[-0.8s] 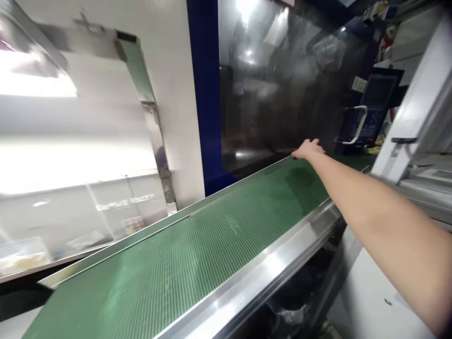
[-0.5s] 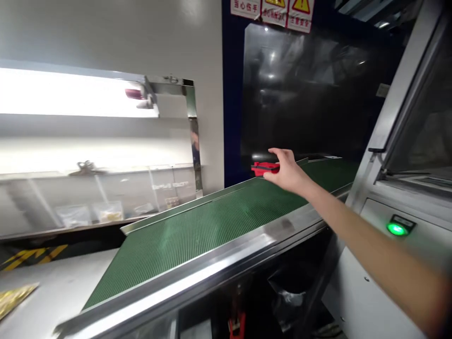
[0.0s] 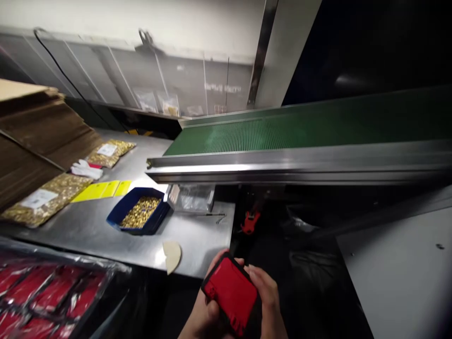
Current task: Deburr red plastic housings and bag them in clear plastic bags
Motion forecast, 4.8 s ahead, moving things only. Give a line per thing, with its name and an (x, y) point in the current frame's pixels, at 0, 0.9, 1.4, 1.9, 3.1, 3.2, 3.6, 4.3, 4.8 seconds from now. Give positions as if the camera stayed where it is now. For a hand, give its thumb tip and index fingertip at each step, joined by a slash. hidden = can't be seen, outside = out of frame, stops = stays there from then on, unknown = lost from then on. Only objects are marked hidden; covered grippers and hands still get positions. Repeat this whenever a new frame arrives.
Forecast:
red and black plastic housing: (230, 293) (244, 295) outside outside outside outside outside outside outside
left hand: (212, 302)/(228, 253) (243, 311)/(245, 271) outside outside outside outside outside outside outside
right hand: (226, 336)/(252, 275) (248, 313)/(247, 274) outside/(237, 337) (258, 304)/(244, 325) (259, 297)/(247, 321) (260, 297)/(249, 322) (260, 298)/(250, 324) (263, 298)/(253, 323) (271, 297)/(262, 321)

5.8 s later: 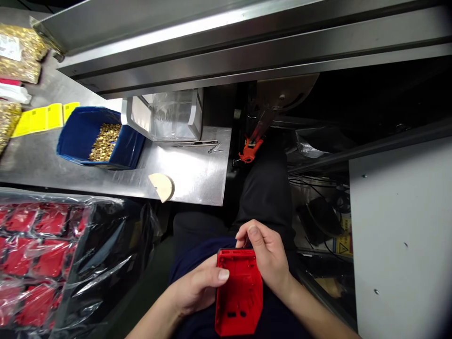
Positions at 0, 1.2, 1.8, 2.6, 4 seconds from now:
red and black plastic housing: (239, 292) (223, 290) (208, 302) (220, 284) (230, 283)
metal nail clipper: (215, 149) (215, 149) (215, 156) (223, 253) (250, 224)
left hand: (229, 274)/(248, 261) (205, 268)/(231, 240) (177, 316)/(222, 249) (214, 283)/(232, 239) (217, 282)/(237, 242)
right hand: (249, 226)/(239, 242) (229, 171)/(226, 170) (220, 160)/(217, 156) (228, 261)/(219, 251) (249, 230)/(246, 224)

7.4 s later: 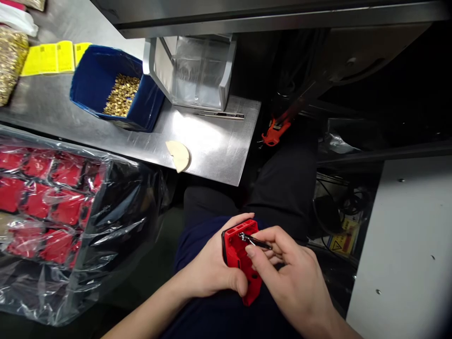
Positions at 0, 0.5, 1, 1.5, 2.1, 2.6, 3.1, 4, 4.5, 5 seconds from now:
metal nail clipper: (254, 241) (246, 247) (243, 245) (248, 239) (249, 240) (258, 235) (248, 239) (243, 237) (244, 235) (265, 208)
left hand: (248, 296)/(253, 218) (261, 306)/(252, 220) (258, 299)/(249, 216) (261, 305)/(253, 218) (266, 309)/(256, 219) (251, 292)/(258, 219) (247, 278)/(257, 217) (244, 268)/(257, 216) (243, 267)/(257, 217) (238, 266)/(257, 219)
right hand: (251, 247)/(251, 249) (244, 253)/(246, 256) (242, 249)/(243, 255) (250, 249)/(243, 241) (252, 246)/(244, 242) (261, 241)/(254, 238) (253, 247)/(244, 239) (249, 244)/(242, 237) (249, 242)/(244, 236) (263, 212)/(264, 207)

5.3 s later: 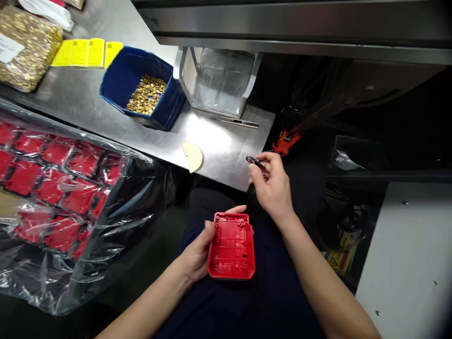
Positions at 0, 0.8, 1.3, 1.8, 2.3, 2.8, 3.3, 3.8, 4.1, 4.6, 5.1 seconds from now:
red and black plastic housing: (232, 247) (199, 212) (224, 198) (216, 203) (203, 205) (180, 217) (183, 216) (225, 228) (234, 238) (227, 242) (227, 242)
metal nail clipper: (256, 163) (226, 147) stops
cream half-round buffing pad: (193, 156) (193, 156) (193, 156) (193, 156) (193, 156) (192, 160) (217, 174) (255, 213) (260, 223) (262, 229) (262, 223)
left hand: (209, 221)/(243, 210) (170, 199)/(201, 191) (195, 195)/(208, 176) (191, 204)/(198, 182) (203, 230)/(182, 183) (196, 228)/(171, 199) (197, 227)/(172, 200) (218, 220)/(218, 201) (225, 209)/(238, 208) (232, 211)/(251, 210) (229, 212)/(244, 214)
right hand: (249, 168)/(253, 161) (213, 226)/(208, 209) (232, 220)/(223, 217) (225, 226)/(215, 220) (214, 199)/(206, 207) (190, 163)/(199, 156) (196, 177)/(200, 171) (243, 207)/(240, 208) (253, 218)/(243, 216) (257, 234)/(247, 242) (250, 227)/(247, 223)

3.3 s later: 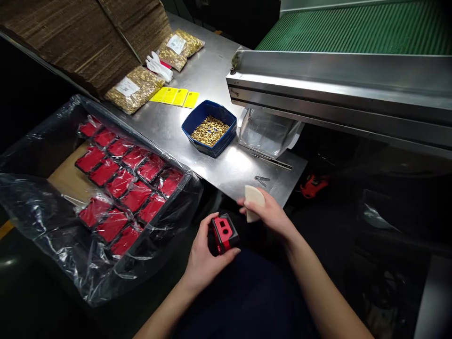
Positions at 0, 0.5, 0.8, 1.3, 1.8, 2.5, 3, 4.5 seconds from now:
red and black plastic housing: (225, 234) (262, 256) (268, 269) (260, 271) (258, 271) (265, 275) (281, 262) (274, 262)
cream half-round buffing pad: (254, 202) (286, 248) (290, 260) (296, 267) (293, 261) (294, 263) (304, 272) (292, 270)
left hand: (236, 247)/(218, 216) (262, 245)/(257, 228) (262, 236)/(272, 239) (266, 240)/(283, 244) (261, 241)/(276, 246) (261, 239)/(274, 242) (278, 265)/(272, 230) (278, 263)/(271, 233)
right hand: (243, 201)/(243, 196) (280, 239)/(274, 240) (289, 252)/(275, 248) (297, 270)/(284, 276) (287, 261)/(281, 257) (283, 268)/(282, 261) (289, 271)/(288, 269) (282, 271)/(278, 261)

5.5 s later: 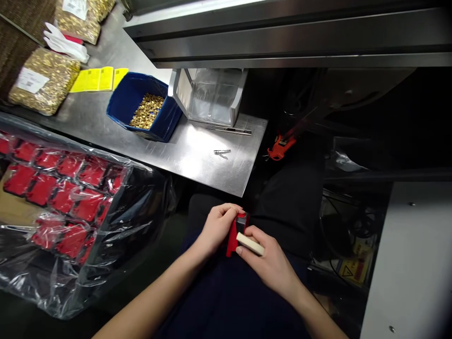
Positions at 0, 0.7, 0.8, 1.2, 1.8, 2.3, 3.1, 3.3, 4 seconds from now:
red and black plastic housing: (237, 233) (244, 218) (242, 216) (243, 220) (238, 241) (237, 246) (239, 242) (237, 243) (239, 238)
cream half-round buffing pad: (251, 245) (266, 224) (264, 222) (281, 214) (268, 231) (275, 230) (252, 256) (260, 248) (240, 250)
left hand: (239, 206)/(246, 213) (240, 208)/(252, 213) (239, 208)/(251, 212) (252, 226)/(248, 202) (227, 208)/(244, 207) (226, 218)/(239, 219) (237, 212)/(249, 219) (236, 210)/(248, 220) (245, 210)/(253, 228)
right hand: (240, 248)/(241, 245) (251, 221)/(247, 216) (249, 224)/(246, 218) (268, 209)/(266, 209) (255, 234)/(251, 216) (266, 225)/(264, 218) (256, 260)/(260, 263) (259, 253)/(263, 256) (249, 257)/(253, 254)

